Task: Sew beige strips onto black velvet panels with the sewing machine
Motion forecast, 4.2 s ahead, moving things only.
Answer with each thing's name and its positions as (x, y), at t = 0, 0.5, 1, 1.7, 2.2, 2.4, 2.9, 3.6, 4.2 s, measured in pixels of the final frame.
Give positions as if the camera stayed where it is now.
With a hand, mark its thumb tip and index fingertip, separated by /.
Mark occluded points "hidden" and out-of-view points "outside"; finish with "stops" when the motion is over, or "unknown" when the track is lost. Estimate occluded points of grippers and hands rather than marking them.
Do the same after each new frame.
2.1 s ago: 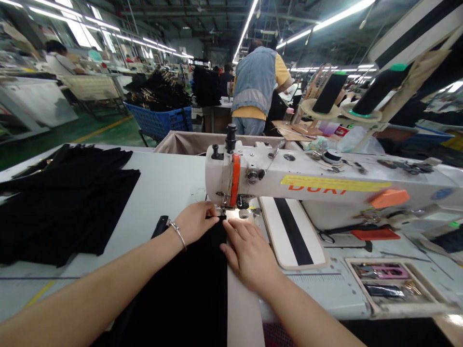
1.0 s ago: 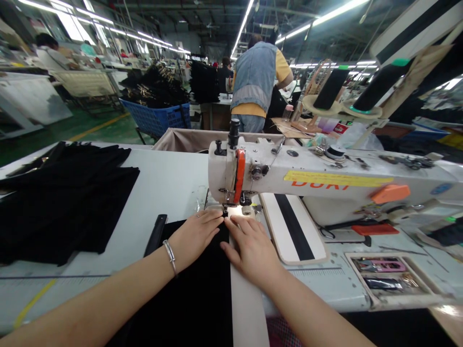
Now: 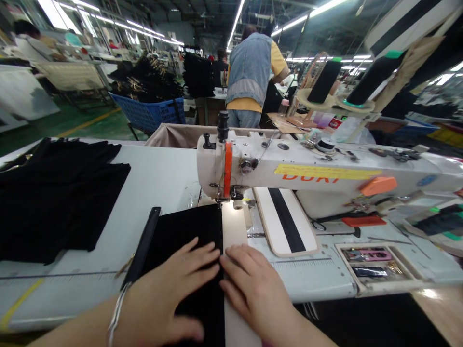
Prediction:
black velvet panel with zipper: (181, 265) (179, 273) (179, 274) (178, 244) (180, 228) (183, 218) (183, 200) (187, 180) (185, 178)
beige strip: (236, 270) (237, 276) (236, 270) (233, 248) (232, 232) (231, 222) (230, 210) (230, 204) (229, 206)
left hand: (202, 316)/(222, 267) (187, 344)/(215, 338) (208, 260)/(223, 241) (195, 302)/(220, 308) (200, 275)/(217, 278) (201, 261)/(217, 265) (207, 236)/(216, 237) (208, 208)/(216, 210) (208, 205)/(217, 208)
right hand: (225, 278)/(219, 257) outside/(219, 320) (228, 319)/(217, 317) (226, 308)/(217, 291) (225, 282)/(215, 268) (227, 268)/(217, 254) (226, 248)/(219, 234) (223, 228)/(219, 214) (224, 223)/(221, 212)

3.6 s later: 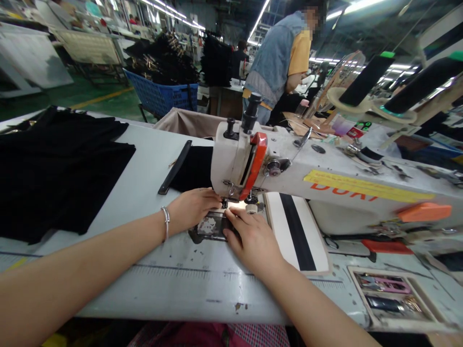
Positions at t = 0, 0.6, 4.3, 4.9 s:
black velvet panel with zipper: (67, 186) (67, 186) outside (130, 248)
beige strip with black and white striped face: (297, 230) (297, 230) (213, 284) (213, 304)
left hand: (213, 205)/(222, 209) (213, 202)/(222, 207) (12, 122)/(32, 122) (168, 188)/(159, 184)
right hand: (227, 231)/(225, 214) (229, 226)/(227, 212) (233, 248)/(224, 230) (226, 240)/(221, 222)

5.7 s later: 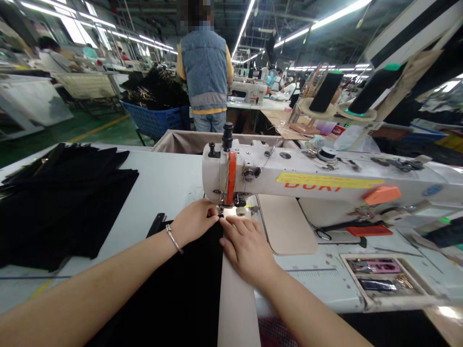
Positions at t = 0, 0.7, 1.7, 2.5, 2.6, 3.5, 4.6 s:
black velvet panel with zipper: (177, 289) (183, 287) (179, 287) (183, 263) (185, 256) (187, 211) (189, 183)
beige strip with black and white striped face: (237, 299) (239, 292) (238, 288) (237, 266) (237, 258) (233, 223) (233, 211)
left hand: (216, 215)/(214, 218) (213, 236)/(221, 227) outside (208, 281)/(229, 264) (204, 287)/(226, 278) (207, 256)/(221, 253) (213, 210)/(220, 213)
right hand: (222, 239)/(220, 220) (220, 243)/(220, 222) outside/(222, 336) (230, 325)/(219, 318) (231, 315)/(219, 309) (225, 268)/(218, 252) (224, 232)/(222, 216)

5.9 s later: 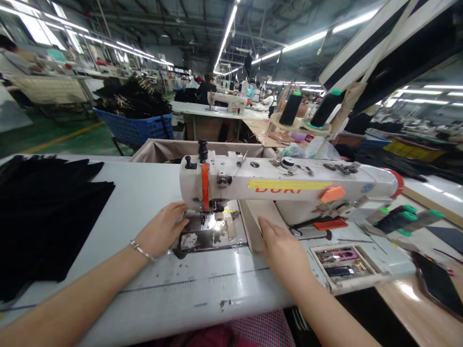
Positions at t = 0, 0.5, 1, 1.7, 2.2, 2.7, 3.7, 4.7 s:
black velvet panel with zipper: (49, 227) (49, 227) (49, 227) (49, 227) (20, 233) (46, 237) (102, 246) (102, 296)
beige strip: (262, 222) (231, 292) (203, 295) (205, 291) (206, 284) (202, 295) (201, 295) (202, 299)
left hand: (189, 217)/(193, 210) (205, 268)/(215, 253) (199, 251)/(206, 235) (196, 245)/(208, 234) (42, 190)/(36, 190) unknown
right hand: (270, 238)/(262, 220) (255, 341)/(255, 301) (228, 329)/(227, 294) (222, 282)/(215, 273) (209, 250)/(201, 235) (206, 250)/(202, 228) (205, 250)/(203, 227) (203, 251)/(201, 232)

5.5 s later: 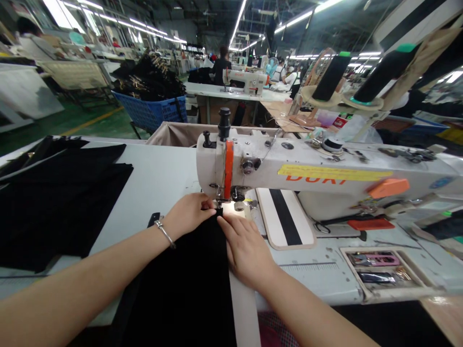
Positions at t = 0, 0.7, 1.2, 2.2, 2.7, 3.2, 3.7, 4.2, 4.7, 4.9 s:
black velvet panel with zipper: (182, 287) (182, 284) (181, 287) (177, 282) (176, 280) (180, 270) (178, 241) (180, 230) (183, 210) (185, 200)
beige strip: (243, 297) (243, 296) (242, 297) (239, 286) (238, 285) (237, 271) (233, 245) (232, 236) (232, 219) (232, 215)
left hand: (215, 211)/(213, 212) (213, 206)/(212, 207) (212, 226)/(220, 217) outside (196, 340)/(220, 325) (213, 265)/(227, 244) (199, 305)/(219, 296) (202, 285)/(219, 290) (206, 254)/(220, 254) (207, 241)/(219, 241)
right hand: (229, 240)/(218, 218) (229, 238)/(218, 216) (230, 237)/(219, 219) outside/(221, 337) outside unknown

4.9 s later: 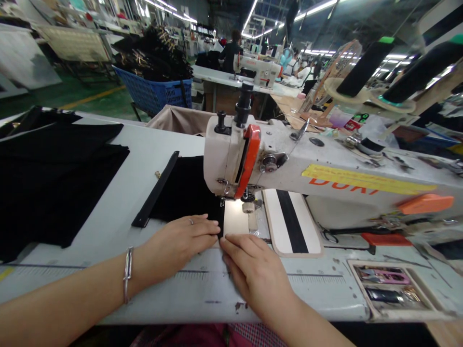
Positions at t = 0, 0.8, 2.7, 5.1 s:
black velvet panel with zipper: (184, 193) (187, 169) hidden hidden
beige strip: (236, 214) (234, 203) hidden hidden
beige strip with black and white striped face: (292, 222) (292, 222) (295, 217) (216, 299)
left hand: (205, 241)/(219, 242) (211, 206)/(219, 209) (201, 206)/(208, 191) unknown
right hand: (229, 257)/(219, 242) (226, 228)/(222, 210) (278, 235)/(278, 207) (228, 238)/(219, 220)

